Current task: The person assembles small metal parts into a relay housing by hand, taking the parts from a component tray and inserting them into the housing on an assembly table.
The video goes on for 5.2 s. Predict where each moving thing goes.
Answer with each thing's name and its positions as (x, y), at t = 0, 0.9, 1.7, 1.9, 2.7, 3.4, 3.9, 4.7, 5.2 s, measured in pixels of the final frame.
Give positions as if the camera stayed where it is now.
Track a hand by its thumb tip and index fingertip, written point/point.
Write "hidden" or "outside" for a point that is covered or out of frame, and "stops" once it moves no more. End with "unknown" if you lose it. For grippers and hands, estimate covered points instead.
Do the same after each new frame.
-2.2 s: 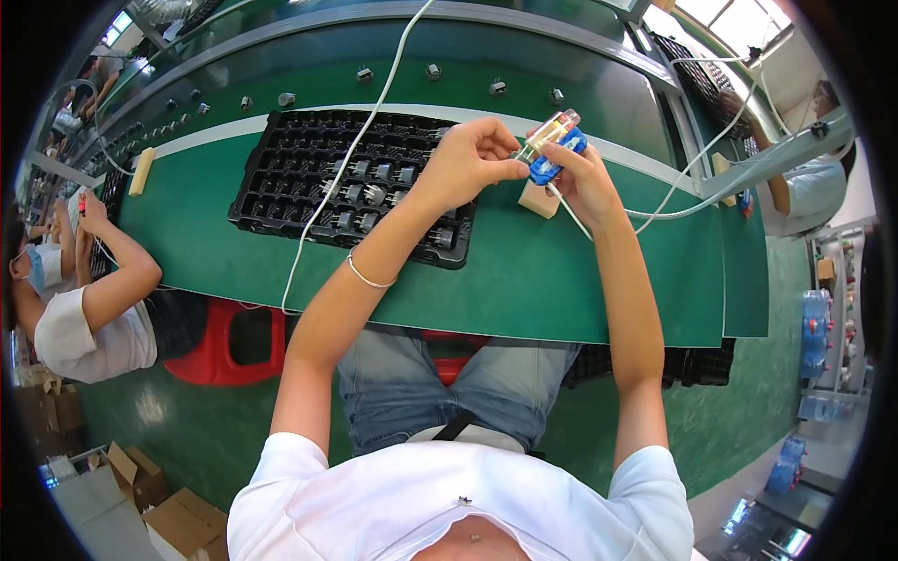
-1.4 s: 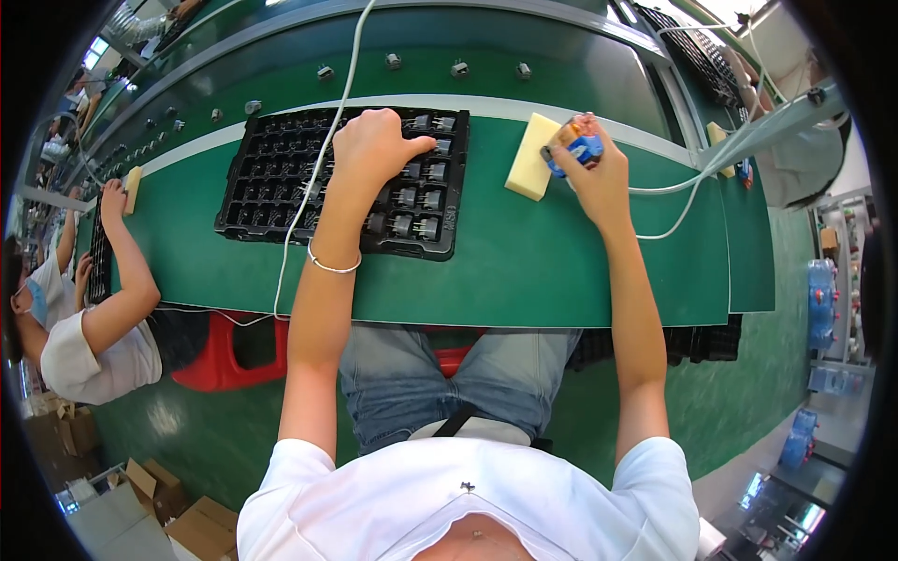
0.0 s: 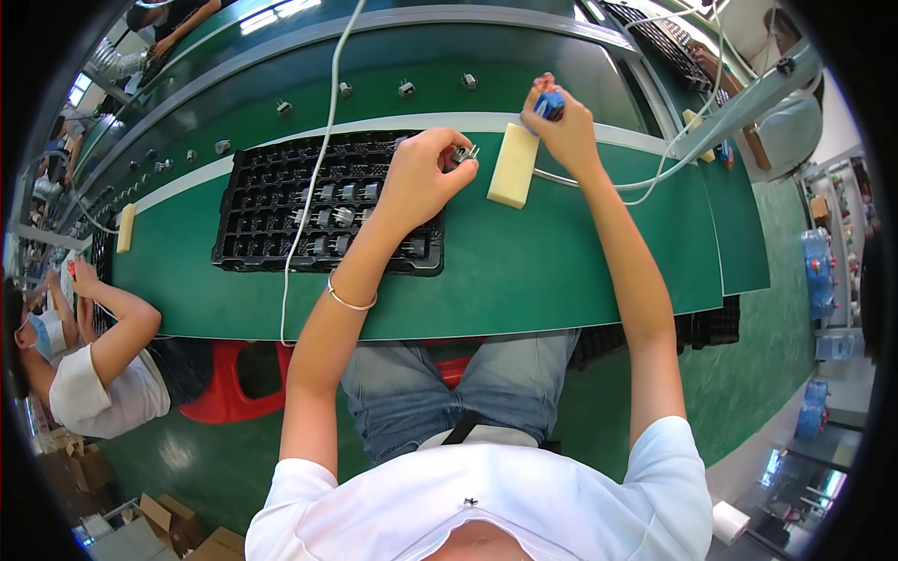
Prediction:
blue and clear corded relay housing: (547, 101) (517, 126) (527, 152) (530, 154) (538, 148) (540, 141) (536, 147) (531, 127) (530, 70)
small gray pinned component: (463, 156) (466, 140) (485, 165) (487, 166) hidden hidden hidden hidden hidden
small gray pinned component: hidden hidden hidden hidden hidden (447, 133) (461, 143) (464, 145) (455, 135)
left hand: (473, 165)/(465, 149) (477, 146)/(468, 144) (498, 168)/(490, 164) (499, 166)/(489, 163) (401, 135)/(376, 144) (457, 138)/(442, 129) (468, 146)/(455, 139) (470, 149)/(459, 141) (464, 143)/(458, 131)
right hand: (526, 114)/(542, 101) (501, 124)/(493, 114) (518, 154)/(504, 145) (522, 154)/(507, 148) (520, 164)/(539, 140) (521, 158)/(541, 139) (517, 165)/(538, 148) (513, 142)/(531, 123) (519, 80)/(532, 71)

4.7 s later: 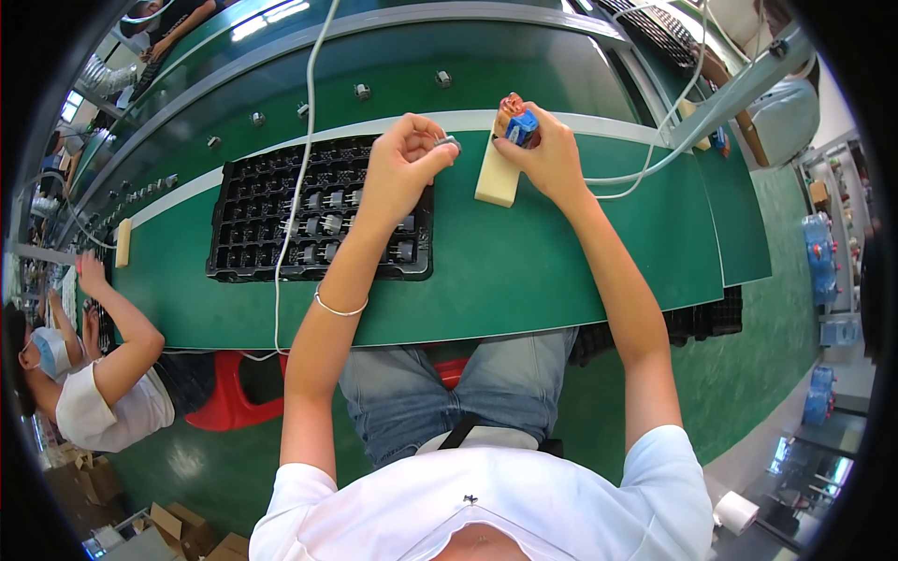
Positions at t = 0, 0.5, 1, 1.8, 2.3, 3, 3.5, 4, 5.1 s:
blue and clear corded relay housing: (518, 122) (516, 64) (495, 125) (526, 144) (523, 143) (525, 141) (526, 138) (522, 136) (524, 130)
small gray pinned component: hidden hidden hidden hidden (405, 153) (447, 147) (449, 150) (439, 146) hidden
left hand: (454, 149)/(443, 141) (448, 142)/(442, 130) (460, 149)/(455, 138) (414, 166)/(384, 173) (409, 157)/(386, 154) (441, 142)/(444, 140) (444, 142)/(449, 142) (431, 137)/(444, 137) (542, 148)/(514, 119)
right hand: (500, 138)/(517, 118) (505, 74)/(518, 65) (478, 128)/(475, 116) (506, 157)/(526, 133) (505, 161)/(524, 134) (506, 159)/(524, 137) (506, 158)/(526, 136) (504, 155)/(525, 138) (519, 155)/(532, 137)

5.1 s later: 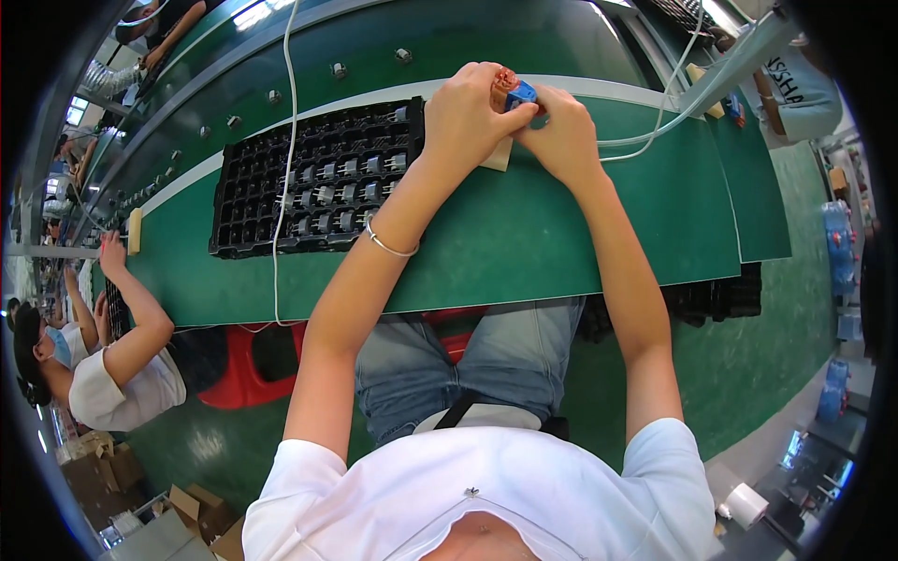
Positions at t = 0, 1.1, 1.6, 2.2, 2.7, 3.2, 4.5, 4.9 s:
blue and clear corded relay housing: (515, 93) (505, 95) (503, 96) (508, 103) (512, 103) (500, 26) (504, 95) (555, 95)
small gray pinned component: hidden hidden hidden hidden hidden (396, 91) (451, 108) (509, 102)
left hand: (533, 109)/(504, 81) (417, 72)/(428, 71) (413, 78)/(428, 78) (415, 80)/(431, 82) (419, 81)/(431, 83) (427, 81)/(421, 77) (483, 126)/(456, 117) (309, 163)/(279, 179)
right hand: (513, 118)/(526, 100) (502, 120)/(527, 112) (496, 121)/(525, 112) (503, 126)/(527, 120) (506, 126)/(523, 111) (485, 46)/(499, 39) (504, 99)/(486, 94) (528, 101)/(548, 73)

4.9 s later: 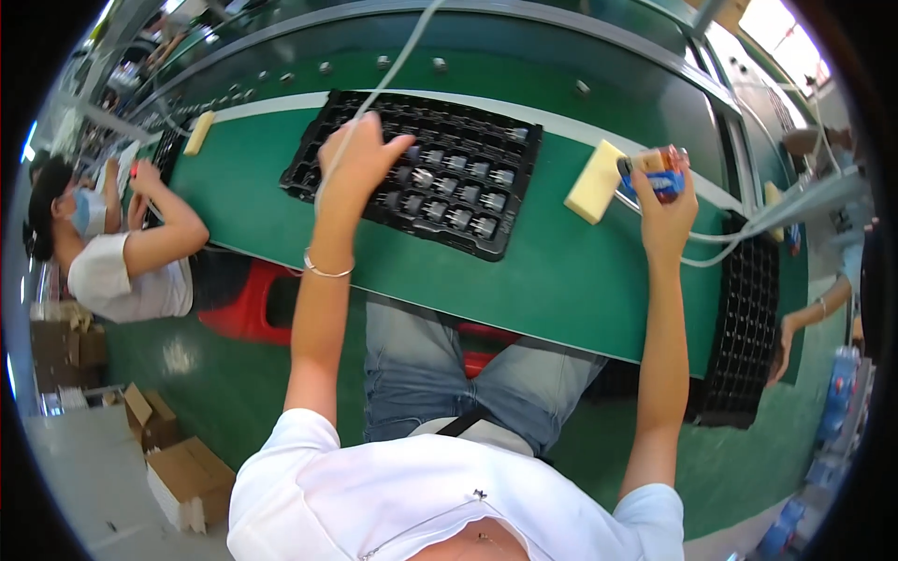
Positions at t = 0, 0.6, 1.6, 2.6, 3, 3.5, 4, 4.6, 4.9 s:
blue and clear corded relay housing: (657, 174) (627, 170) (624, 126) (611, 155) (614, 179) (627, 172) stops
small gray pinned component: (624, 167) hidden hidden (592, 100) stops
small gray pinned component: hidden (425, 117) (519, 116) (575, 153) (581, 182) (606, 178) hidden hidden hidden
small gray pinned component: hidden hidden hidden hidden hidden hidden hidden (522, 124) (547, 118)
left hand: (414, 141)/(378, 143) (431, 122)/(417, 115) (510, 102)/(534, 115) (577, 162)/(567, 156) (582, 191)/(570, 178) (392, 158)/(359, 163) (384, 162)/(357, 170) (509, 114)/(506, 119) (542, 100)/(552, 110)
right hand: (634, 170)/(657, 151) (608, 182)/(630, 171) (603, 131)/(619, 129) (598, 149)/(590, 142) (609, 174)/(596, 164) (613, 173)/(628, 163) (603, 180)/(621, 175) stops

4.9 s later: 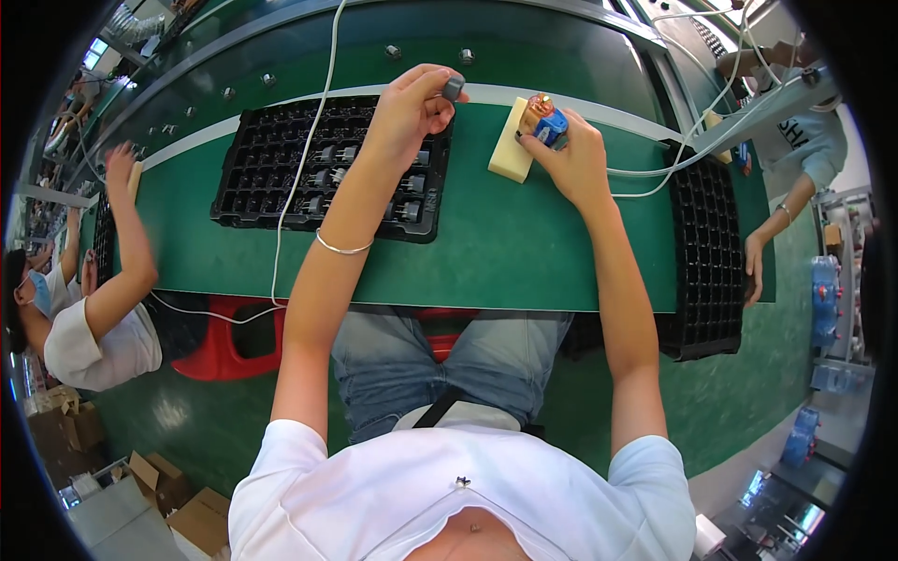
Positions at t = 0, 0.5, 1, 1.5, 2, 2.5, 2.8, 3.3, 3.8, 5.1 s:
blue and clear corded relay housing: (544, 122) (546, 122) (535, 71) (531, 39) (536, 112) (549, 129) (555, 118) (543, 122) (544, 123) (536, 77)
small gray pinned component: (452, 88) (438, 103) (431, 99) (432, 90) (484, 115) (504, 138) (526, 130) hidden hidden hidden
small gray pinned component: hidden hidden hidden hidden hidden hidden hidden (359, 101) (462, 92) (477, 96)
left hand: (443, 71)/(456, 79) (426, 80)/(453, 100) (431, 93)/(456, 94) (460, 95)/(458, 94) (500, 135)/(486, 121) (470, 151)/(436, 137) (327, 153)/(295, 166) (371, 107)/(353, 105) (465, 91)/(465, 89) (477, 108)/(468, 98)
right hand: (525, 138)/(545, 126) (527, 138)/(544, 125) (515, 87)/(535, 80) (517, 51)/(534, 48) (528, 102)/(508, 100) (549, 130)/(532, 120) (536, 126)/(555, 101) (528, 139)/(545, 119) (528, 138)/(544, 127) (516, 76)/(512, 73)

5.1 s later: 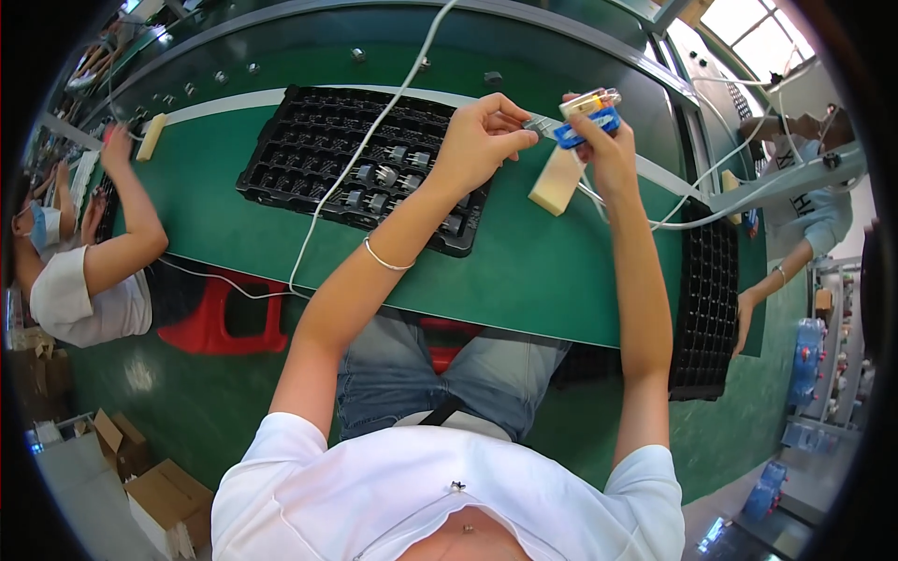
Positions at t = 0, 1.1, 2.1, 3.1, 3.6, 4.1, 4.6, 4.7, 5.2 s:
blue and clear corded relay housing: (589, 119) (589, 162) (586, 162) (586, 147) (589, 83) (583, 141) (605, 170) (610, 167) (587, 163)
small gray pinned component: (536, 126) hidden hidden hidden hidden (572, 95) stops
small gray pinned component: hidden hidden (512, 126) (511, 127) (521, 126) (550, 141) (575, 169) (581, 170) hidden
left hand: (534, 138)/(526, 126) (400, 152)/(369, 156) (514, 118)/(508, 121) (510, 115)/(508, 122) (517, 118)/(523, 122) (546, 146)/(545, 134) (516, 173)/(480, 154) (434, 159)/(389, 158) (362, 167)/(340, 171)
right hand: (572, 115)/(567, 110) (571, 174)/(592, 156) (570, 174)/(587, 158) (567, 155)/(586, 142) (572, 89)/(588, 82) (572, 138)/(565, 125) (600, 169)/(589, 158) (599, 165)/(601, 154) (567, 173)/(587, 154)

